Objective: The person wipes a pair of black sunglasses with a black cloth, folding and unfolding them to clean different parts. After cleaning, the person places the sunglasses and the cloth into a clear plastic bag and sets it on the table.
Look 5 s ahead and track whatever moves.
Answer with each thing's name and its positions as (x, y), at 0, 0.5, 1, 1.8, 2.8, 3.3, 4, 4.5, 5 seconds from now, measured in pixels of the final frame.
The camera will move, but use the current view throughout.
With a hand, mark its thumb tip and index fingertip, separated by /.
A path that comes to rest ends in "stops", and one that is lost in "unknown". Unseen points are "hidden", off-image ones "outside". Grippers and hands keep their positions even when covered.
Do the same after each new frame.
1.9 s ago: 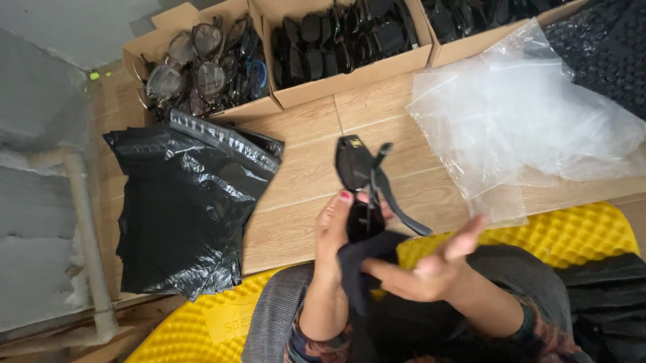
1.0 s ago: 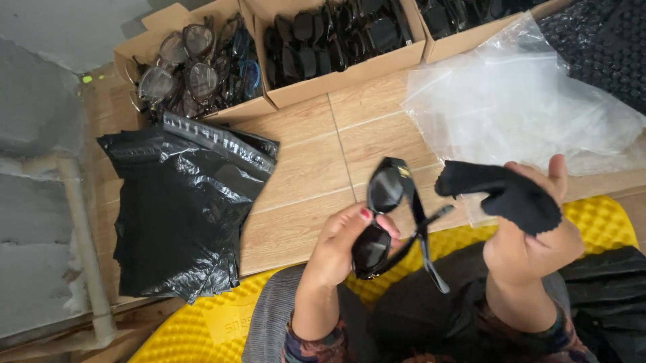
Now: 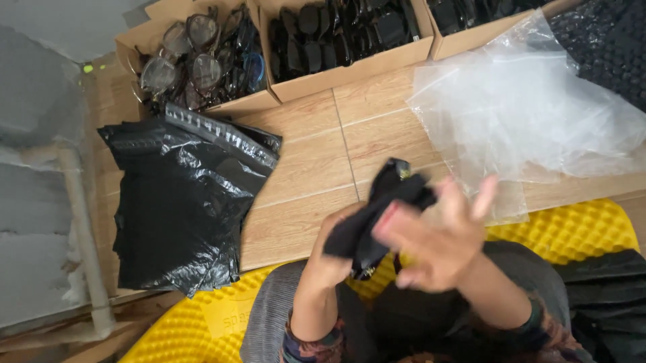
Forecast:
black sunglasses with gold logo: (382, 207) (374, 259) (380, 176) (371, 271) (356, 221) (349, 198) (379, 278) (384, 205) (383, 283)
black cleaning cloth: (371, 222) (393, 208) (361, 232) (392, 206) (463, 194) (356, 241) (393, 211) (357, 249) (404, 220)
left hand: (369, 218)/(376, 211) (367, 234)/(378, 238) (359, 233)/(358, 224) (380, 227)/(368, 235) (340, 206)/(351, 195) (340, 201)/(361, 209) (382, 214)/(390, 231) (366, 205)/(374, 227) (390, 229)/(385, 261)
right hand: (398, 290)/(377, 229) (430, 275)/(403, 215) (392, 315)/(363, 264) (400, 298)/(382, 235) (474, 196)/(482, 187) (373, 279)/(365, 258) (420, 270)/(397, 204) (391, 317)/(360, 270) (427, 253)/(411, 197)

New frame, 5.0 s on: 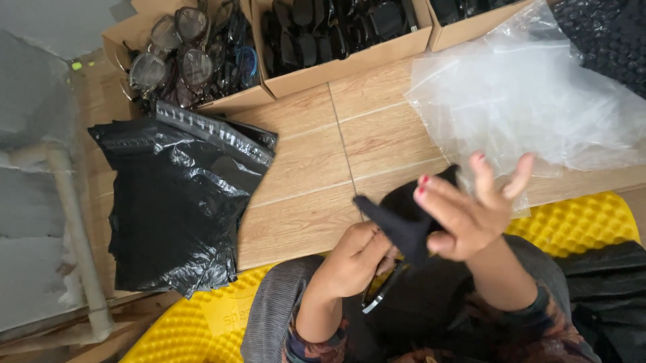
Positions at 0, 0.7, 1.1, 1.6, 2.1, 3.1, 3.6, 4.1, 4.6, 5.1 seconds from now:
black sunglasses with gold logo: (385, 280) (394, 236) (373, 206) (354, 189) (377, 257) (474, 353) outside outside outside (381, 358)
black cleaning cloth: (406, 217) (386, 241) (346, 260) (366, 235) outside outside outside outside outside (438, 362)
left hand: (392, 226)/(386, 258) (376, 214)/(373, 246) (340, 216)/(337, 237) (375, 250)/(367, 269) (442, 339)/(425, 351) outside outside outside outside (389, 301)/(391, 335)
right hand: (429, 250)/(413, 193) (389, 254)/(384, 262) (381, 321)/(346, 274) (394, 318)/(365, 255) outside outside outside outside outside outside/(475, 357)

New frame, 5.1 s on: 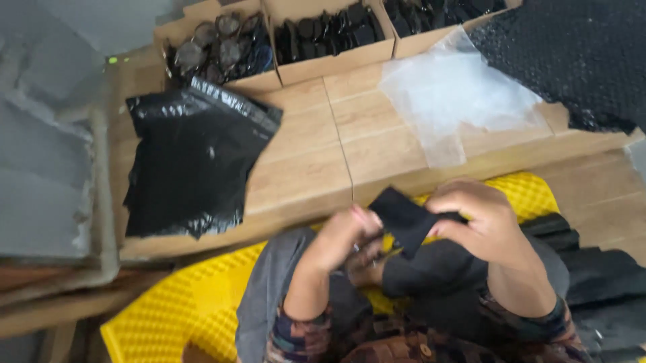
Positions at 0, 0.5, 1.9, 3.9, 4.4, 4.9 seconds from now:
black sunglasses with gold logo: (365, 250) (352, 146) (377, 217) (379, 208) (389, 190) (392, 189)
black cleaning cloth: (406, 219) (376, 163) (402, 177) (394, 185) (413, 173) (404, 165)
left hand: (371, 206)/(373, 239) (356, 157)/(366, 157) (383, 195)/(395, 195) (382, 182)/(391, 195) (381, 181)/(390, 200) (385, 176)/(400, 194)
right hand: (425, 230)/(430, 211) (389, 170)/(388, 171) (425, 176)/(419, 173) (427, 195)/(400, 192) (416, 203)/(414, 196) (411, 196)/(402, 175)

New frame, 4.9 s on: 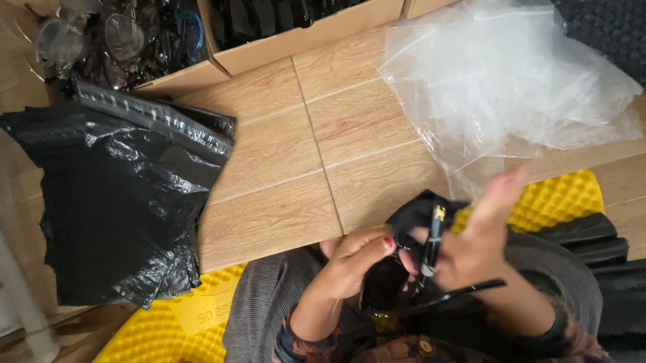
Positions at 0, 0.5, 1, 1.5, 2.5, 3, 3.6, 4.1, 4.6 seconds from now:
black sunglasses with gold logo: (402, 260) (403, 257) (402, 247) (410, 228) (362, 222) (336, 217) (378, 215) (395, 213) (400, 227)
black cleaning cloth: (419, 215) (415, 210) (403, 234) (395, 238) (392, 261) (423, 227) (412, 285) (410, 232) (448, 193)
left hand: (392, 242)/(412, 262) (391, 237)/(413, 264) (385, 234)/(406, 248) (378, 229)/(395, 239) (346, 215)/(369, 225) (317, 219)/(344, 216) (361, 210)/(379, 213) (376, 207)/(396, 208) (389, 218)/(408, 224)
right hand: (429, 274)/(415, 226) (410, 256)/(419, 212) (421, 264)/(413, 243) (407, 273)/(424, 222) (394, 274)/(376, 273) (433, 244)/(433, 232) (408, 298)/(371, 274) (417, 264)/(417, 234) (452, 233)/(429, 187)

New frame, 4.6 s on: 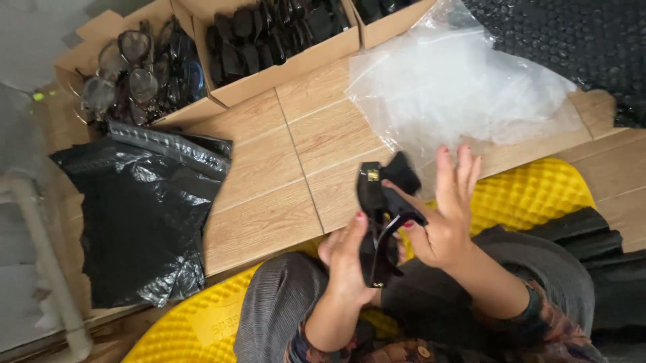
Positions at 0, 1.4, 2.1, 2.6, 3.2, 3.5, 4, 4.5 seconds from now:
black sunglasses with gold logo: (376, 224) (350, 214) (341, 220) (413, 188) (392, 198) (369, 214) (333, 199) (332, 197)
black cleaning cloth: (401, 187) (401, 161) (401, 161) (401, 161) (401, 161) (401, 161) (391, 153) (395, 159)
left hand: (364, 216)/(383, 222) (323, 215)/(361, 214) (333, 233)/(345, 204) (357, 242)/(384, 209) (325, 227)/(327, 202) (308, 237)/(312, 218) (286, 235)/(295, 227) (290, 238)/(294, 232)
right hand: (408, 221)/(390, 184) (480, 251)/(445, 207) (402, 284)/(414, 230) (452, 206)/(451, 183) (446, 182)/(435, 171) (432, 189)/(412, 178) (382, 176)/(373, 161) (390, 165)/(392, 163)

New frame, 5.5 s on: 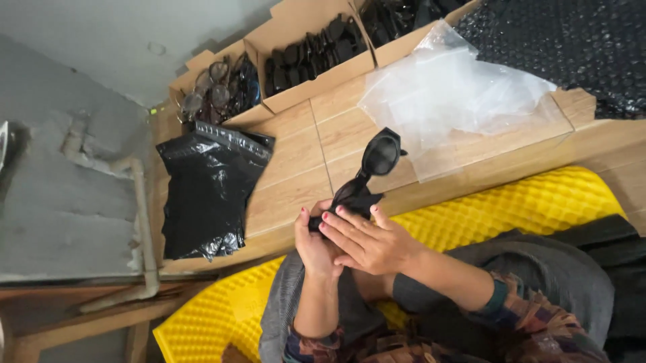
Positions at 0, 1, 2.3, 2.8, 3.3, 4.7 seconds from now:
black sunglasses with gold logo: (363, 177) (362, 180) (381, 171) (404, 138) (306, 155) (501, 69)
black cleaning cloth: (353, 207) (363, 206) (416, 144) (383, 154) (411, 138) (415, 148)
left hand: (301, 213)/(329, 206) (310, 208)/(329, 200) (345, 188)/(349, 186) (358, 173)/(360, 165) (277, 176)/(284, 173) (430, 98)/(414, 73)
right hand: (336, 257)/(326, 224) (369, 226)/(344, 221) (408, 166)/(411, 127) (374, 188)/(371, 153) (406, 141)/(413, 110) (533, 95)/(544, 70)

